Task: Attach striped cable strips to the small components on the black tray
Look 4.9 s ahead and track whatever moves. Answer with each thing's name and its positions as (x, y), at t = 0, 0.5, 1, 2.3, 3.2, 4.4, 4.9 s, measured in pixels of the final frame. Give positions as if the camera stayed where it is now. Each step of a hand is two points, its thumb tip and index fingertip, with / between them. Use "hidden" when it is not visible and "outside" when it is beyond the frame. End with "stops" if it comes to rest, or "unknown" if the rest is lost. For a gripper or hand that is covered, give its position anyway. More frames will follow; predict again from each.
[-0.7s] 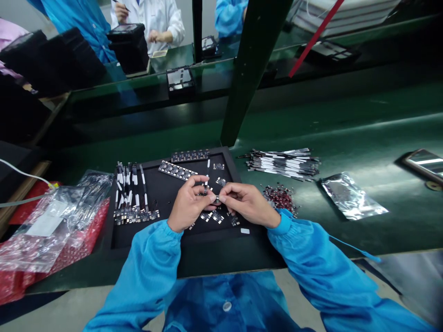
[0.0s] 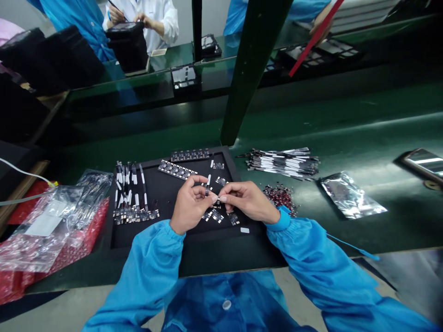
black-and-white striped cable strip: (210, 176) (152, 173) (145, 185) stops
small black circuit board: (215, 196) (161, 212) (154, 215) stops
small black circuit board: (206, 216) (206, 216) (206, 216) (186, 225) (207, 190) (212, 195) (213, 196)
left hand: (220, 197)/(208, 183) (165, 207)/(164, 196) (155, 211)/(154, 200) (188, 227)/(187, 219) (214, 195)/(210, 185) (219, 197)/(218, 194) (217, 197)/(218, 196)
right hand: (217, 199)/(220, 201) (222, 193)/(219, 187) (223, 188)/(220, 185) (263, 169)/(260, 171) (222, 193)/(218, 181) (224, 196)/(218, 185) (223, 198)/(218, 185)

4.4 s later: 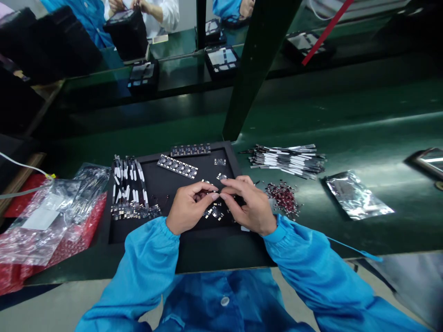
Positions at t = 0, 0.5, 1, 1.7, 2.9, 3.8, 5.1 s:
small black circuit board: (213, 193) (213, 193) (214, 195) (214, 194) (215, 194) (217, 201) (211, 195)
left hand: (219, 195)/(219, 191) (217, 194)/(219, 194) (217, 195)/(219, 195) (218, 194)/(219, 193) (217, 196)/(221, 193) (216, 200)/(225, 200) (217, 195)/(214, 193)
right hand: (224, 194)/(219, 182) (224, 195)/(219, 182) (223, 197)/(219, 184) (221, 196)/(220, 193) (223, 195)/(220, 197) (223, 198)/(222, 203) (223, 194)/(220, 195)

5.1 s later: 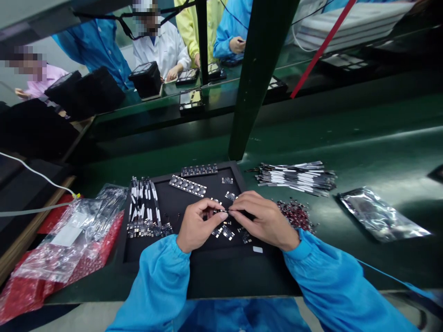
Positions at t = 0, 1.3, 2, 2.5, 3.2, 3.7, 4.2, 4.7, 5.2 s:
black-and-white striped cable strip: hidden (184, 186) (178, 179) (189, 180) (211, 187) (214, 191) (209, 190) (211, 189) (213, 188)
small black circuit board: (221, 213) (208, 203) (204, 203) (209, 204) (220, 210) stops
tiny red-and-black component: hidden hidden (288, 199) (263, 203) (227, 209) stops
left hand: (227, 213)/(224, 211) (213, 199)/(208, 193) (213, 201)/(209, 196) (217, 204)/(211, 195) (228, 209)/(227, 209) (225, 211)/(224, 215) (222, 209)/(223, 205) (223, 207)/(221, 205) (226, 209)/(222, 205)
right hand: (233, 212)/(230, 213) (294, 216)/(287, 215) (289, 199)/(287, 200) unknown

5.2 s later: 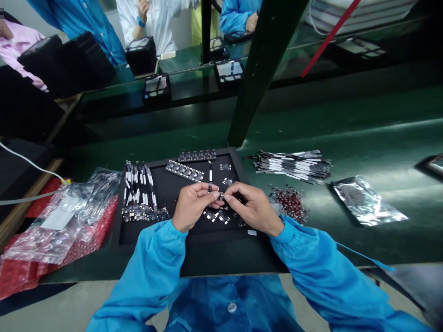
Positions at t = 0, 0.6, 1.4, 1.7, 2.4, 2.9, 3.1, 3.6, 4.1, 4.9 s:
black-and-white striped cable strip: (210, 173) (215, 176) (216, 177) (217, 179) (188, 180) (145, 197) (148, 191) (152, 188) stops
small black circuit board: (218, 195) (219, 197) (220, 197) (220, 197) (188, 206) (161, 217) (163, 213) stops
small black circuit board: (207, 200) (207, 200) (207, 200) (207, 200) (207, 200) (207, 200) (207, 200) (204, 195) (205, 195) (213, 188)
left hand: (224, 193)/(219, 190) (225, 195)/(220, 193) (226, 197)/(220, 195) (227, 198)/(221, 195) (193, 204)/(187, 192) (154, 213)/(147, 206) (157, 209)/(149, 196) (209, 197)/(202, 195) (208, 198)/(203, 194) (219, 189)/(215, 182)
right hand: (226, 196)/(227, 200) (227, 197)/(228, 203) (226, 198)/(227, 202) (225, 199)/(227, 203) (233, 192)/(232, 187) (234, 190)/(233, 187) (242, 183)/(240, 181) (304, 157)/(301, 155) (275, 166)/(272, 166) (297, 149)/(294, 151)

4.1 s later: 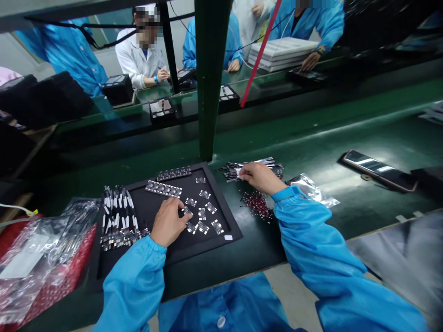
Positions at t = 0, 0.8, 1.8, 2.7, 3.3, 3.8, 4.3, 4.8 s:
black-and-white striped cable strip: hidden (259, 162) (212, 204) (213, 207) (213, 207) (212, 208) (212, 207) (196, 192)
small black circuit board: (186, 211) (190, 204) (191, 204) (193, 207) (192, 207) (192, 207) (193, 208) (196, 211)
left hand: (189, 214)/(184, 211) (194, 203)/(191, 197) (195, 207)/(193, 199) (198, 207)/(197, 206) (198, 206)/(198, 206) (198, 206)/(197, 206) (197, 208)/(199, 207) (198, 210)/(203, 210)
right hand: (243, 176)/(241, 177) (252, 162)/(251, 163) (203, 202)/(202, 208) (203, 205)/(202, 210) (202, 205)/(202, 210) (202, 206)/(201, 209) (201, 207)/(200, 208) (203, 208)/(203, 213)

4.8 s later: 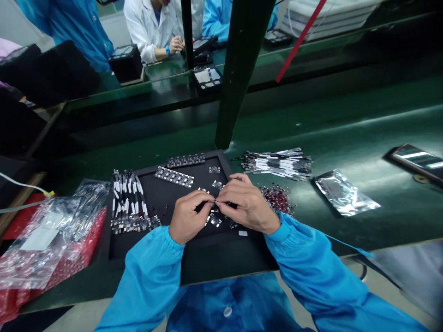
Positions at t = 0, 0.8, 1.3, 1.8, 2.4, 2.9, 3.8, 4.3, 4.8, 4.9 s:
black-and-white striped cable strip: (211, 182) (187, 157) (187, 169) (201, 169) (207, 178) (204, 178) (202, 179) stops
small black circuit board: (210, 202) (195, 189) (196, 188) (208, 194) (209, 201) stops
tiny red-and-black component: hidden hidden (270, 161) (214, 192) (213, 201) stops
left hand: (212, 201)/(218, 202) (201, 187)/(194, 183) (201, 186)/(194, 183) (209, 194)/(209, 194) (212, 199)/(212, 204) (211, 199)/(209, 190) (214, 199)/(207, 188) stops
right hand: (218, 200)/(217, 205) (257, 180)/(259, 183) (277, 154)/(275, 158) (215, 193)/(213, 180) (215, 203)/(212, 199) (218, 201)/(218, 204) stops

